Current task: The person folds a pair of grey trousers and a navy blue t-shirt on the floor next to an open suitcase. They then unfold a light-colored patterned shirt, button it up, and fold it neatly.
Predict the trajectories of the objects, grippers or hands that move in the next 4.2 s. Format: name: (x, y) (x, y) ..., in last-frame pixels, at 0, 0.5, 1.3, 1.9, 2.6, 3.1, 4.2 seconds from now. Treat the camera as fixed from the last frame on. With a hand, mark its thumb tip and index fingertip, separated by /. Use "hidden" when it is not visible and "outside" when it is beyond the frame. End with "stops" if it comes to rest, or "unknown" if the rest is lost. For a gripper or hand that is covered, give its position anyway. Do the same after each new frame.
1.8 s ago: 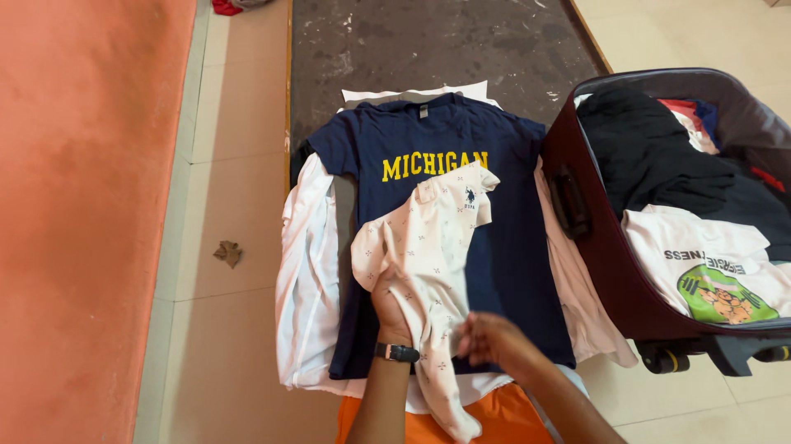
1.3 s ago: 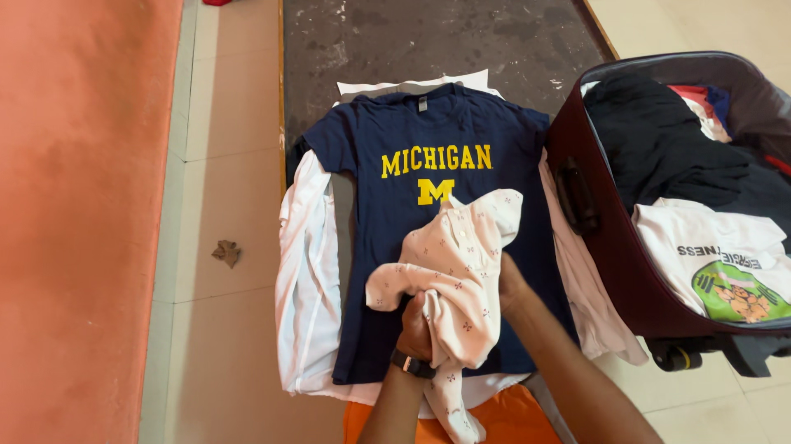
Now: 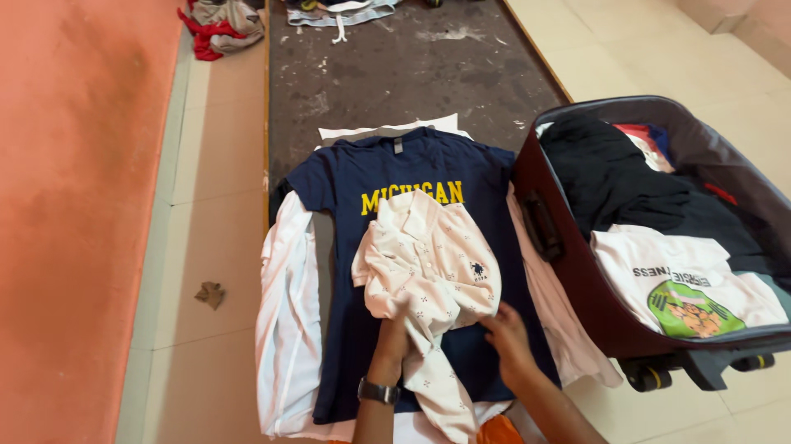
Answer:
cream patterned polo shirt: (433, 290) (431, 296) (449, 313) (430, 303) stops
left hand: (409, 296)/(422, 297) (388, 303)/(415, 288) (339, 312)/(354, 295) (394, 308)/(375, 284) (433, 329)/(431, 321) (425, 290)/(420, 291) (426, 293)/(426, 300)
right hand: (485, 317)/(489, 303) (493, 292)/(477, 286) (542, 348)/(559, 339) (446, 288)/(447, 280) (439, 288)/(442, 281) (443, 287)/(439, 287) (432, 288)/(432, 288)

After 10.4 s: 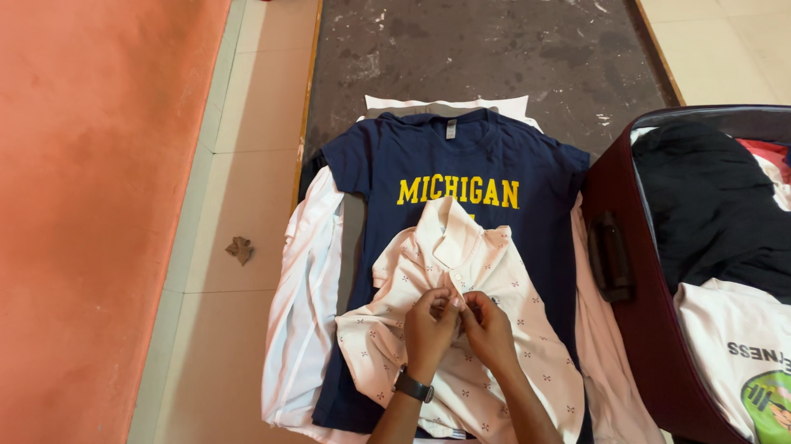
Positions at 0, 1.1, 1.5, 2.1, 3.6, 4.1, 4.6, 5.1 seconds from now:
left hand: (457, 299)/(451, 295) (450, 300)/(450, 297) (453, 299)/(451, 295) (459, 311)/(435, 288) (452, 304)/(446, 306) (458, 318)/(448, 321) (453, 301)/(447, 304) (455, 306)/(449, 307)
right hand: (459, 305)/(456, 306) (458, 304)/(455, 309) (459, 305)/(456, 311) (465, 301)/(466, 304) (473, 300)/(478, 299) (468, 301)/(466, 299) stops

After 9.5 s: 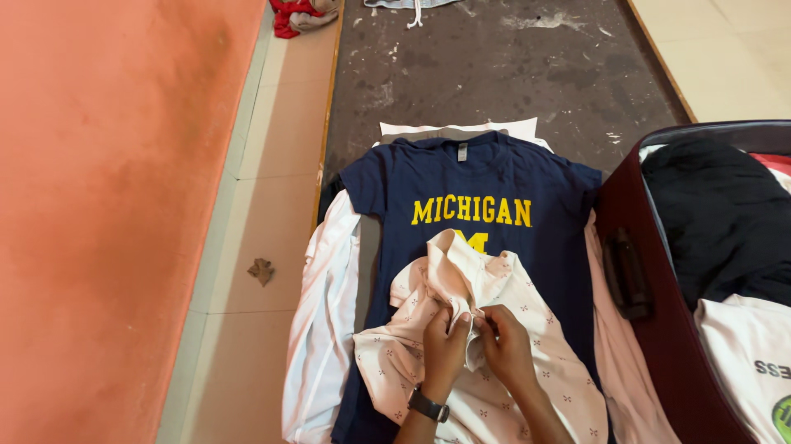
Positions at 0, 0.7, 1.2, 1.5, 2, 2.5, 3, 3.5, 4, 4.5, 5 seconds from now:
cream patterned polo shirt: (478, 345) (476, 349) (477, 349) (473, 352) (475, 351) (474, 344) (474, 348) (475, 360) (478, 355) (481, 350) (489, 363)
left hand: (466, 313)/(468, 316) (466, 314)/(466, 315) (470, 318)/(462, 306) (418, 301)/(416, 307) (423, 304)/(405, 288) (414, 291)/(426, 289) (404, 294)/(406, 280) (455, 313)/(454, 305) (462, 322)/(445, 295) (429, 296)/(416, 284) (461, 351)/(441, 307)
right hand: (477, 320)/(478, 317) (474, 322)/(476, 318) (492, 308)/(491, 315) (520, 301)/(526, 299) (543, 300)/(590, 283) (513, 300)/(533, 279) (529, 303)/(543, 275) (509, 308)/(516, 284) (495, 318)/(502, 309) (566, 312)/(542, 285) (601, 315)/(575, 285)

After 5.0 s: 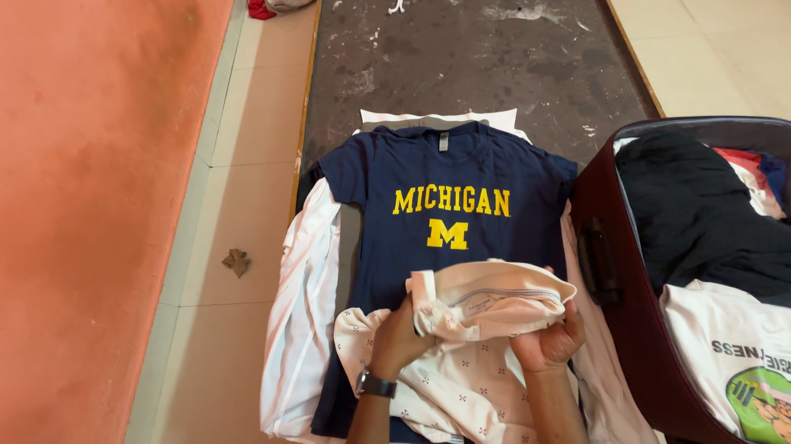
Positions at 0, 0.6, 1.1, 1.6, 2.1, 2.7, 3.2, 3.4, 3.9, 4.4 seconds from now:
cream patterned polo shirt: (467, 352) (462, 343) (457, 345) (456, 347) (458, 342) (463, 347) (478, 354) (475, 359) (456, 254) (456, 229)
left hand: (440, 341)/(421, 298) (418, 293)/(414, 296) (418, 298)/(415, 296) (416, 307)/(409, 306) (380, 289)/(380, 281) (415, 298)/(398, 299) (428, 314)/(406, 288) (417, 343)/(410, 315) (318, 138)/(255, 91) (434, 316)/(403, 282)
right hand: (573, 302)/(549, 274) (560, 304)/(553, 296) (534, 286)/(532, 279) (499, 295)/(519, 280) (525, 302)/(552, 290) (541, 276)/(598, 242) (524, 298)/(542, 276) (547, 311)/(550, 282) (575, 150)/(590, 128) (493, 316)/(498, 275)

